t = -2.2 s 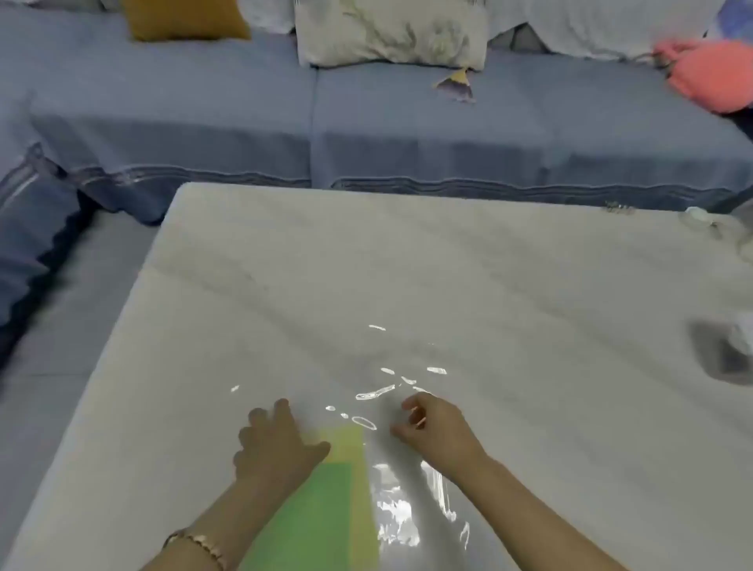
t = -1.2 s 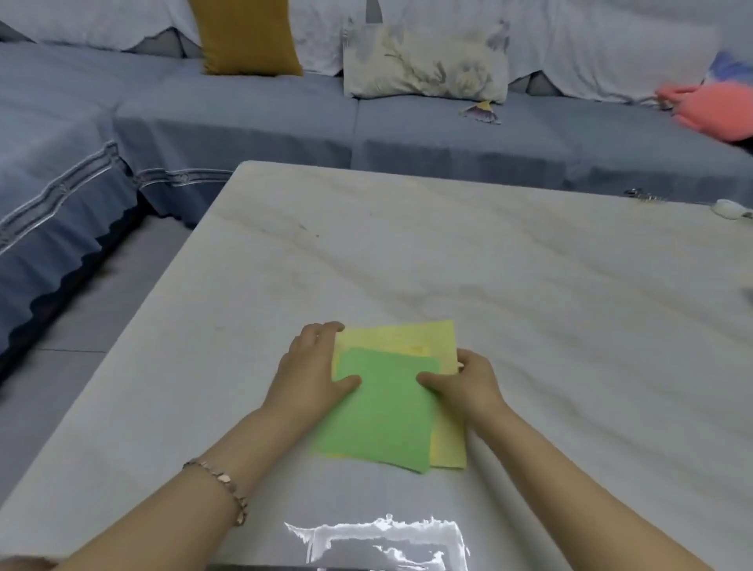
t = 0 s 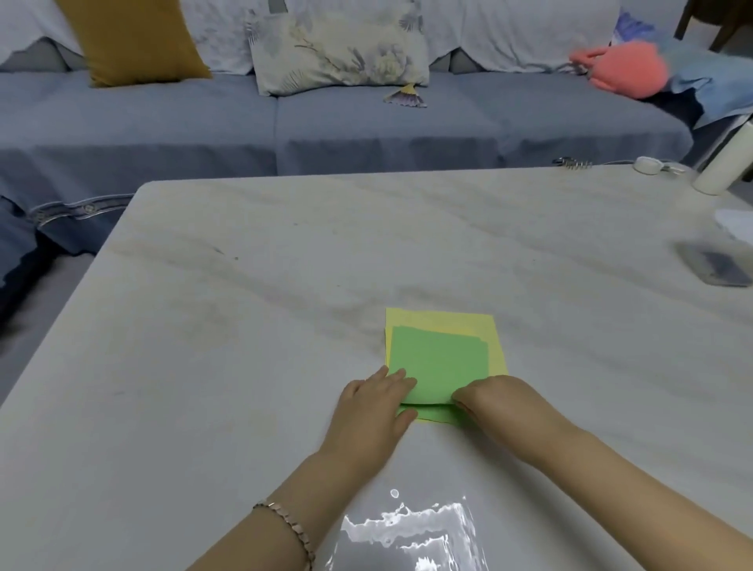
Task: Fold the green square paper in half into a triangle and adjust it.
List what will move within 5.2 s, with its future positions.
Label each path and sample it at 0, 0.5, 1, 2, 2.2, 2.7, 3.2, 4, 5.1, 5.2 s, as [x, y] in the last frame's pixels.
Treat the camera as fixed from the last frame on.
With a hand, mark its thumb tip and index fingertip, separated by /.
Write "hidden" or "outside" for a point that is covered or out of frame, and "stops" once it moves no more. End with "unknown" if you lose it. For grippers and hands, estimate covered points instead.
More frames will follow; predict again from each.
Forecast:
green paper sheet: [438, 366] [435, 371] [301, 431] [290, 427] [290, 419] [289, 418] [289, 420] [280, 430] [283, 431] [288, 425]
left hand: [416, 398]/[420, 362] [426, 408]/[423, 375] [273, 458]/[290, 466] [299, 464]/[305, 433] [300, 454]/[302, 431] [301, 455]/[304, 433] [286, 443]/[299, 434] [306, 491]/[309, 463] [301, 488]/[299, 455] [301, 483]/[299, 457]
right hand: [473, 400]/[464, 408] [455, 401]/[449, 404] [317, 504]/[314, 472] [328, 415]/[331, 404] [318, 453]/[315, 431] [316, 452]/[310, 428] [319, 454]/[313, 430] [317, 448]/[318, 432] [315, 450]/[318, 434] [311, 460]/[314, 443]

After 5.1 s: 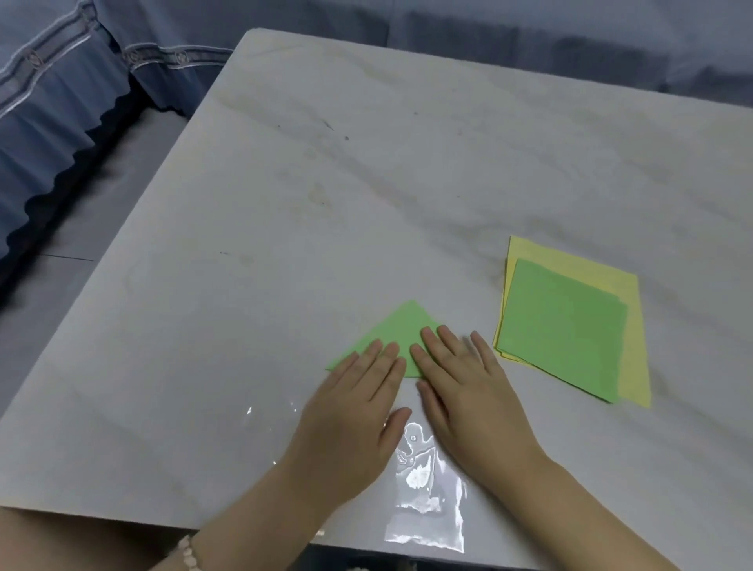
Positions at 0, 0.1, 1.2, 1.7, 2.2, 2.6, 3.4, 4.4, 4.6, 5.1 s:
green paper sheet: [402, 338] [407, 333] [424, 350] [424, 352] [432, 352] [432, 351] [440, 356] [465, 426] [463, 430] [469, 440]
left hand: [402, 398]/[396, 365] [404, 394]/[395, 366] [407, 380]/[409, 356] [415, 369]/[406, 316] [415, 342]/[412, 321] [406, 335]/[407, 311] [498, 340]/[486, 309] [495, 367]/[516, 355] [493, 369]/[517, 359] [497, 372]/[506, 362]
right hand: [422, 366]/[416, 350] [416, 375]/[412, 358] [498, 378]/[494, 364] [468, 365]/[464, 361] [468, 355]/[466, 361] [474, 368]/[478, 365] [495, 344]/[501, 335] [533, 363]/[508, 344] [527, 360]/[503, 348] [526, 344]/[530, 348]

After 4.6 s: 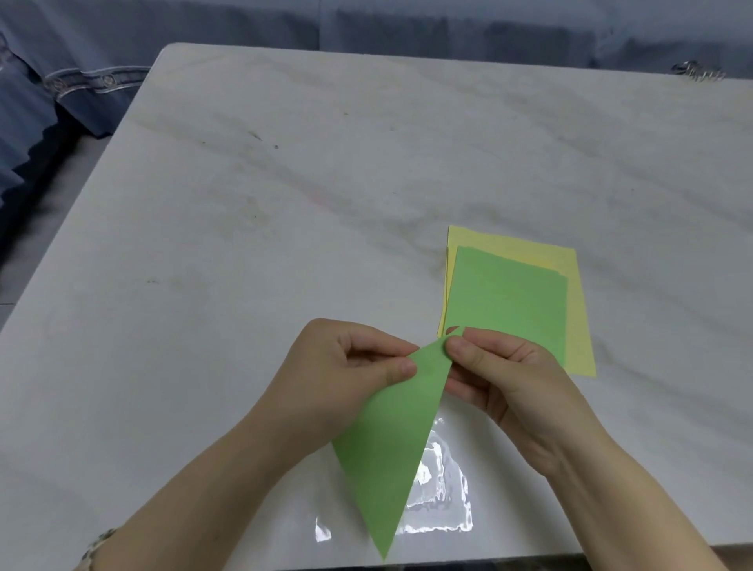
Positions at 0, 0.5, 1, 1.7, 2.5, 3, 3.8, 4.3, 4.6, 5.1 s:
green paper sheet: [392, 432] [395, 443] [402, 394] [380, 396] [380, 406] [375, 413] [319, 385] [323, 389] [326, 374] [326, 376]
left hand: [419, 365]/[436, 352] [425, 368]/[429, 357] [405, 358]/[406, 336] [408, 350]/[398, 327] [400, 353]/[385, 314] [394, 358]/[391, 335] [315, 349]/[319, 325] [334, 373]/[352, 361] [351, 384]/[353, 362] [353, 384]/[353, 357]
right hand: [448, 352]/[429, 343] [452, 334]/[449, 340] [456, 330]/[447, 325] [457, 325]/[444, 329] [467, 322]/[457, 308] [460, 326]/[454, 317] [365, 316]/[377, 289] [368, 335]/[371, 339] [360, 423]/[363, 409] [383, 361]/[382, 348]

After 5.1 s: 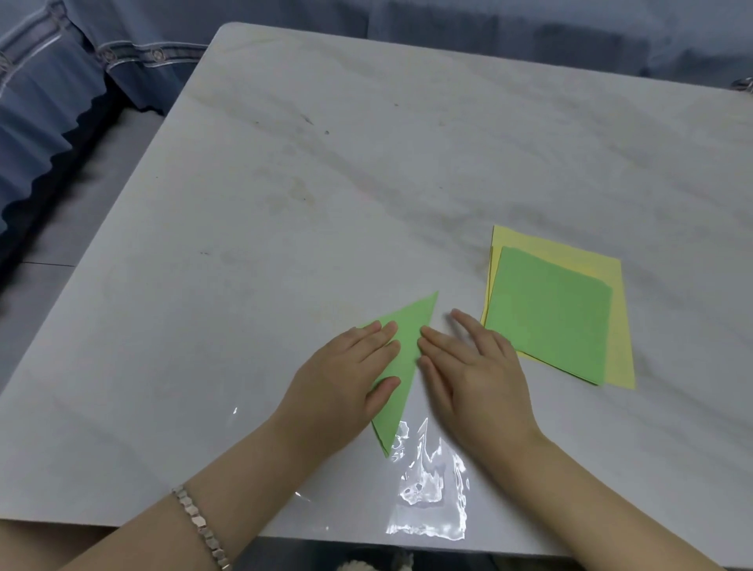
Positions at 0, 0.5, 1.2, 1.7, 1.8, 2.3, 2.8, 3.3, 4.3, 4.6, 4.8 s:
green paper sheet: [400, 356] [402, 360] [393, 357] [412, 315] [410, 254] [386, 236] stops
green paper sheet: [548, 314] [548, 314] [548, 314] [548, 314] [548, 314] [548, 314] [553, 299] [509, 304] [428, 338] [415, 364] [414, 355]
left hand: [394, 370]/[393, 345] [396, 364]/[392, 355] [396, 359]/[378, 296] [371, 302]/[384, 300] [341, 281]/[340, 250] [417, 325]/[415, 289] [434, 313]/[427, 298] [454, 366]/[470, 301] [424, 425]/[432, 354] [406, 375]/[391, 378] [397, 337]/[388, 347]
right hand: [426, 351]/[422, 339] [430, 315]/[430, 307] [369, 451]/[395, 359] [425, 324]/[419, 322] [455, 271]/[443, 260] [498, 344]/[511, 297] [540, 337]/[544, 350] [544, 335]/[529, 336] [439, 388]/[435, 391] [434, 376]/[443, 372] [433, 363]/[439, 335]

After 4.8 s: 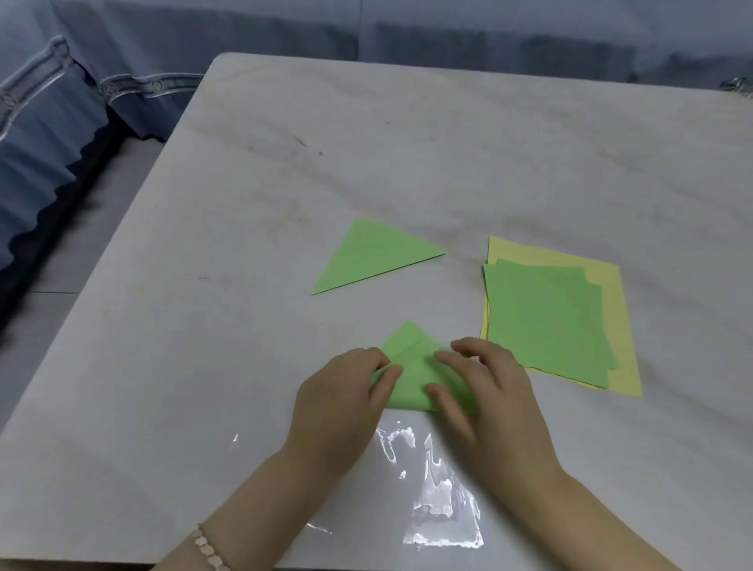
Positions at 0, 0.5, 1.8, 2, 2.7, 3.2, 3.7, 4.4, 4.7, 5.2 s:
green paper sheet: [414, 371] [409, 352] [418, 366] [416, 358] [497, 390] [496, 395] [473, 409] [425, 385] [411, 387] [413, 388]
left hand: [396, 355]/[388, 365] [382, 398]/[403, 373] [407, 388]/[412, 359] [406, 346]/[395, 306] [478, 330]/[486, 309] [478, 327]/[484, 309] [457, 341]/[472, 335] [379, 354]/[388, 357] [368, 357]/[374, 365] [379, 350]/[383, 345]
right hand: [433, 380]/[438, 350] [425, 381]/[419, 363] [419, 347]/[436, 357] [420, 342]/[427, 354] [471, 329]/[481, 326] [468, 328]/[478, 317] [449, 349]/[446, 343] [423, 346]/[450, 310] [410, 352]/[437, 301] [439, 375]/[434, 371]

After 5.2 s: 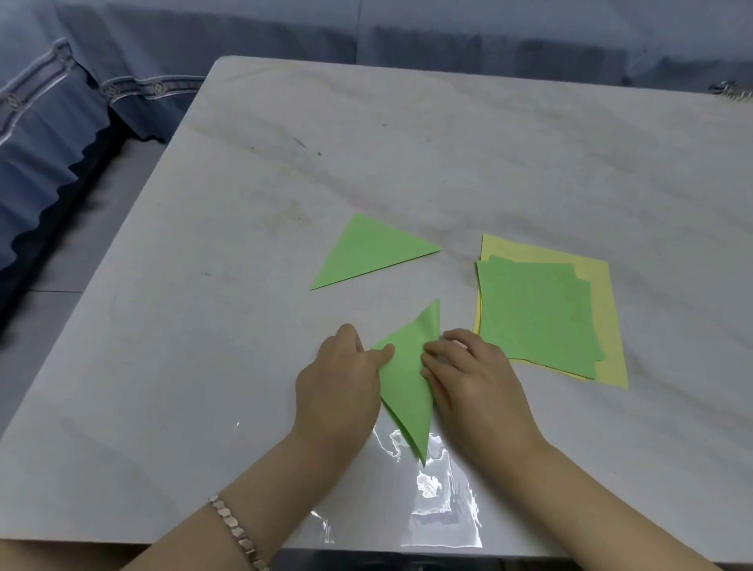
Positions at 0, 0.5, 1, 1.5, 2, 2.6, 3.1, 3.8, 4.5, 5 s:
green paper sheet: [407, 377] [411, 376] [409, 381] [412, 381] [413, 380] [413, 385] [388, 232] [372, 225] stops
green paper sheet: [533, 314] [533, 314] [533, 314] [533, 314] [533, 314] [533, 314] [553, 298] [429, 347] [462, 363] [471, 364]
left hand: [375, 342]/[379, 338] [376, 369]/[397, 354] [373, 369]/[398, 351] [373, 371]/[396, 352] [374, 372]/[398, 351] [383, 364]/[386, 349] [403, 268]/[419, 216] [385, 325]/[389, 292] [436, 346]/[429, 317] [465, 415]/[447, 354]
right hand: [433, 367]/[428, 363] [432, 347]/[436, 343] [420, 343]/[437, 319] [408, 427]/[434, 356] [403, 373]/[434, 341] [516, 340]/[520, 310] [529, 348]/[537, 363] [459, 387]/[455, 381] [456, 365]/[460, 368] [465, 339]/[483, 357]

